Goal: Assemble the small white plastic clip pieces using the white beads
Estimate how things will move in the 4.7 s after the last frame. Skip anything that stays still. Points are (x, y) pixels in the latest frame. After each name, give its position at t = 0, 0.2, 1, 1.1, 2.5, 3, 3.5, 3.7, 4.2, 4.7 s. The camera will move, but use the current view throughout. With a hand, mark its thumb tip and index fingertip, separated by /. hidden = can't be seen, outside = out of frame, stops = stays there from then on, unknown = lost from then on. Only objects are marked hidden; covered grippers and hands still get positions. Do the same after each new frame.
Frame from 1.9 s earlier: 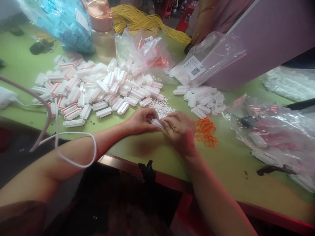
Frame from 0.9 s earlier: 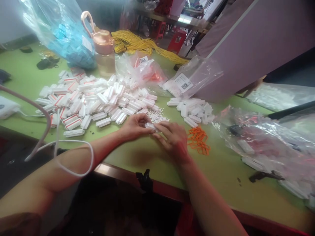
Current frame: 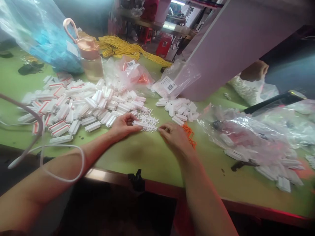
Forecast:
white plastic clip piece: (139, 124) (140, 125) (141, 125) (141, 126) (142, 128) (142, 127) (143, 132) (142, 132) (139, 129) (143, 133)
left hand: (142, 128)/(136, 122) (143, 129)/(137, 123) (143, 129)/(138, 124) (143, 131)/(139, 125) (144, 133)/(139, 126) (144, 130)/(138, 124) (146, 137)/(141, 131) (145, 137)/(142, 132) (144, 133)/(139, 128) (146, 138)/(141, 132)
right hand: (160, 129)/(159, 131) (157, 132)/(156, 133) (157, 130)/(157, 132) (156, 128)/(156, 130) (155, 125)/(152, 126) (153, 131)/(154, 134) (146, 130)/(146, 133) (145, 130)/(145, 133) (145, 131)/(142, 130) (152, 130)/(150, 131)

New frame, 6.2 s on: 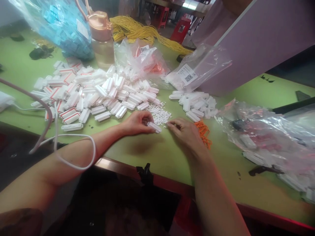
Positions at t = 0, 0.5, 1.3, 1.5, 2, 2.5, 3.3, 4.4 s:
white plastic clip piece: (155, 127) (155, 126) (155, 126) (155, 126) (152, 126) (149, 122) (153, 119) (152, 116)
left hand: (158, 132)/(152, 125) (157, 132)/(152, 125) (157, 132)/(152, 124) (158, 133)/(152, 124) (156, 132)/(152, 125) (155, 127)/(151, 121) (155, 124)/(150, 117) (155, 121)/(147, 114)
right hand: (168, 124)/(166, 127) (166, 128)/(165, 128) (165, 125)/(165, 127) (163, 123)/(163, 126) (156, 124)/(155, 126) (154, 125)/(149, 122) (163, 126)/(163, 129) (167, 121)/(164, 122)

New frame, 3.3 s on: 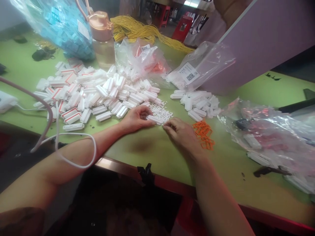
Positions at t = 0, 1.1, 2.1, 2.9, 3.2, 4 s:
right hand: (165, 126)/(165, 129) (168, 121)/(165, 121) (164, 122)/(161, 124) (166, 121)/(161, 117) (161, 125)/(160, 126) (160, 125)/(161, 127)

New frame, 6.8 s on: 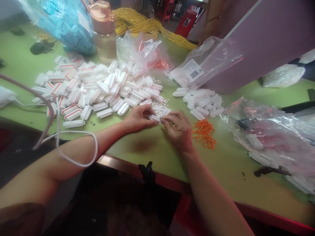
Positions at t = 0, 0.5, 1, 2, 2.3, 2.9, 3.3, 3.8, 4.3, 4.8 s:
left hand: (159, 123)/(153, 118) (156, 119)/(150, 114) (157, 117)/(149, 111) (160, 124)/(154, 118) (159, 125)/(154, 119) (158, 118)/(150, 112) (158, 118)/(150, 112) (159, 126)/(155, 119) stops
right hand: (163, 118)/(160, 120) (158, 122)/(155, 116) (161, 122)/(161, 123) (164, 120)/(163, 122) (161, 120)/(160, 121) (166, 119)/(163, 120) (161, 122)/(162, 125) (161, 119)/(160, 121) (159, 119)/(158, 120) (156, 122)/(153, 119)

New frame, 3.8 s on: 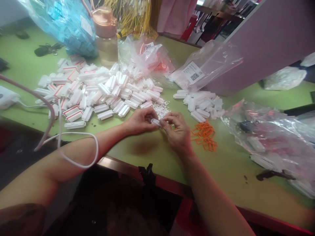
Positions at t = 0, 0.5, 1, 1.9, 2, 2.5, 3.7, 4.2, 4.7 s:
white plastic clip piece: (156, 123) (155, 122) (153, 121) (158, 119) (156, 120) (155, 122) (158, 116) (156, 122) (155, 123)
left hand: (160, 128)/(156, 121) (160, 128)/(155, 121) (160, 127)/(155, 119) (159, 123)/(154, 116) (161, 126)/(155, 120) (162, 127)/(156, 122) (159, 121)/(153, 114) (161, 127)/(157, 121) (161, 129)/(157, 122)
right hand: (161, 121)/(161, 123) (159, 121)/(158, 122) (156, 124)/(153, 121) (166, 120)/(166, 123) (163, 120)/(163, 124) (160, 121)/(158, 123) (168, 118)/(167, 120) (160, 120)/(161, 123) (158, 122)/(160, 119)

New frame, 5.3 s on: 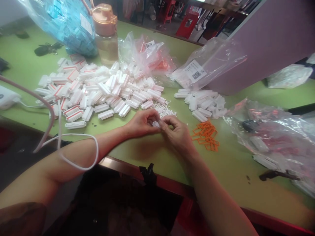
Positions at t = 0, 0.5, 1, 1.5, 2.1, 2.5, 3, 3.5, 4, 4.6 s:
white plastic clip piece: (156, 125) (156, 124) (158, 120) (156, 116) (158, 117) (158, 117) (155, 112) (156, 114) (158, 118) (156, 117)
left hand: (162, 130)/(159, 123) (163, 131)/(158, 122) (159, 124)/(157, 118) (158, 120)/(154, 114) (161, 121)/(158, 117) (161, 121)/(157, 116) (158, 117)/(154, 112) (159, 118)/(155, 113) (161, 122)/(158, 118) (160, 122)/(156, 117)
right hand: (159, 121)/(161, 125) (157, 123)/(160, 126) (192, 121)/(189, 124) (187, 121)/(186, 125) (169, 119)/(167, 122) (167, 119)/(165, 121) (181, 115)/(174, 115) (176, 120)/(174, 124) (167, 120)/(165, 122) (165, 120)/(163, 117)

